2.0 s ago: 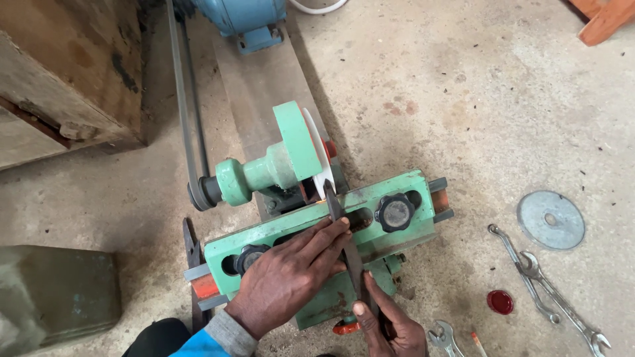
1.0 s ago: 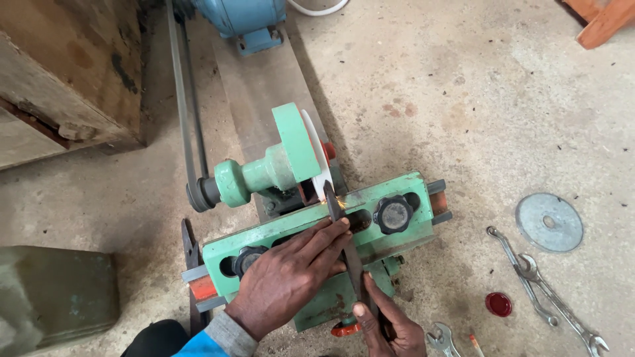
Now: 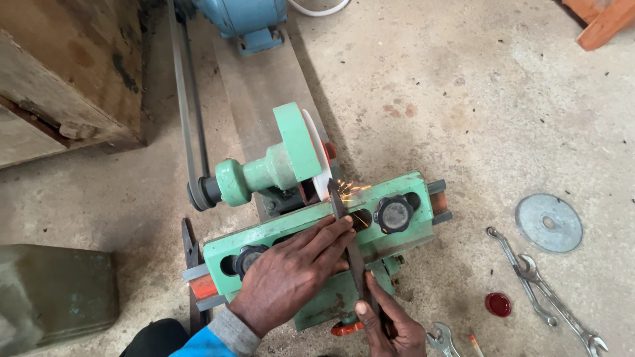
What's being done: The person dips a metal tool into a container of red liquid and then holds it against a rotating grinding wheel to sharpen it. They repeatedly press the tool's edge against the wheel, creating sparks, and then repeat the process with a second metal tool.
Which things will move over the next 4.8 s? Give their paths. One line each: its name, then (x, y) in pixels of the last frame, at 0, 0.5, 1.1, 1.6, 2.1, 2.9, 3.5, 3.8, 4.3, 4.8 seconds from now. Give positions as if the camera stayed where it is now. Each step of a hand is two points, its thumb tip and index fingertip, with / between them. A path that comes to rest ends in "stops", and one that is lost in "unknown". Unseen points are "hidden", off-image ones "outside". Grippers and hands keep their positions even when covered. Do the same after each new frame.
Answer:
long dark steel chisel: (357, 269) (354, 269) (353, 270) (354, 269) (356, 270) (353, 270) (352, 271) (353, 272) (355, 272) (368, 285)
left hand: (342, 271)/(347, 232) (339, 273)/(344, 234) (336, 272)/(341, 233) (339, 273)/(343, 234) (340, 274)/(345, 234) (336, 273)/(341, 235) (336, 272)/(339, 235) (338, 274)/(342, 236) (339, 276)/(345, 236) (349, 292)/(361, 255)
right hand: (362, 305)/(368, 277) (361, 306)/(367, 279) (358, 306)/(363, 279) (361, 305)/(365, 279) (362, 305)/(368, 278) (359, 305)/(365, 279) (358, 307)/(363, 279) (360, 307)/(366, 280) (361, 306)/(367, 279) (375, 321)/(374, 291)

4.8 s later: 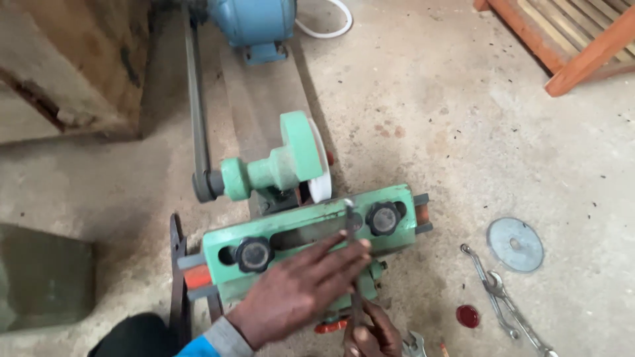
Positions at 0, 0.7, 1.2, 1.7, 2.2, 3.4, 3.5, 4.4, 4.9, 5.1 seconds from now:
long dark steel chisel: (355, 290) (365, 320) (369, 329) outside outside outside outside outside outside outside
left hand: (342, 290)/(356, 257) (346, 339)/(362, 305) (341, 347)/(363, 310) (344, 347)/(354, 316) (331, 338)/(338, 310) (327, 335)/(335, 307) stops
right hand: (356, 327)/(357, 298) (380, 324)/(355, 298) (392, 337)/(367, 321) outside outside/(499, 354) outside/(499, 353) outside/(499, 353) outside/(500, 354) outside outside

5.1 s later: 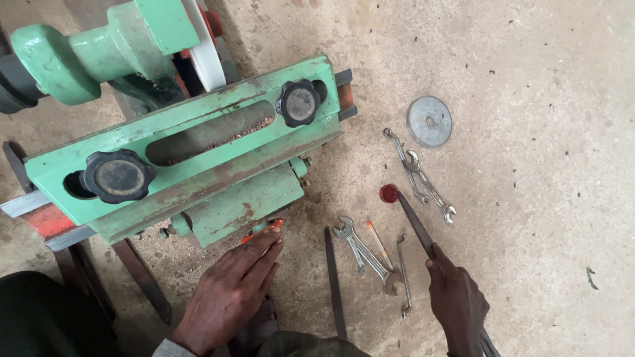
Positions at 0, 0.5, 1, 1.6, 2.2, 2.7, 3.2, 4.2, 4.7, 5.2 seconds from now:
long dark steel chisel: (431, 252) (429, 257) (435, 265) (437, 266) (401, 285) (381, 289) (373, 290) (340, 278) (301, 216) (279, 202)
left hand: (274, 270)/(278, 243) (274, 272)/(279, 243) (275, 272)/(280, 243) (281, 273)/(286, 245) (359, 260)/(358, 241) (367, 264)/(366, 255) (350, 271)/(361, 242) (329, 267)/(333, 240) (265, 214)/(259, 174) (249, 199)/(270, 151)
right hand: (431, 262)/(438, 250) (425, 266)/(433, 251) (424, 268)/(442, 259) (427, 271)/(446, 264) (392, 303)/(417, 293) (385, 307)/(404, 306) (375, 302)/(395, 308) (336, 289)/(355, 291) (295, 255)/(317, 212) (282, 232)/(290, 196)

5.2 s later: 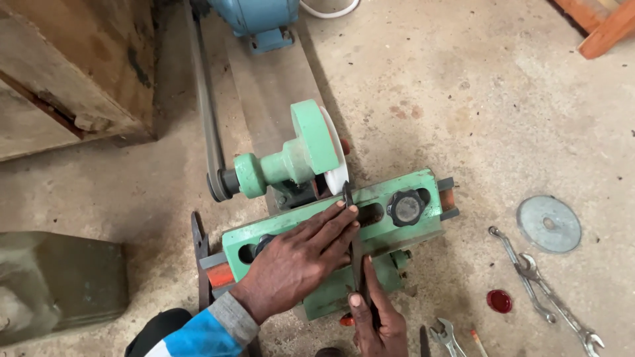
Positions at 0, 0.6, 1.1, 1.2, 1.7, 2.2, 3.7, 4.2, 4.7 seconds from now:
left hand: (333, 262)/(353, 225) (340, 256)/(351, 215) (339, 254)/(350, 213) (339, 254)/(351, 214) (341, 254)/(351, 215) stops
right hand: (359, 295)/(370, 261) (360, 286)/(367, 253) (359, 286)/(365, 252) (358, 286)/(366, 252) (359, 286)/(366, 253) (361, 285)/(367, 254) (356, 285)/(362, 252) (360, 284)/(365, 253) (361, 282)/(366, 251)

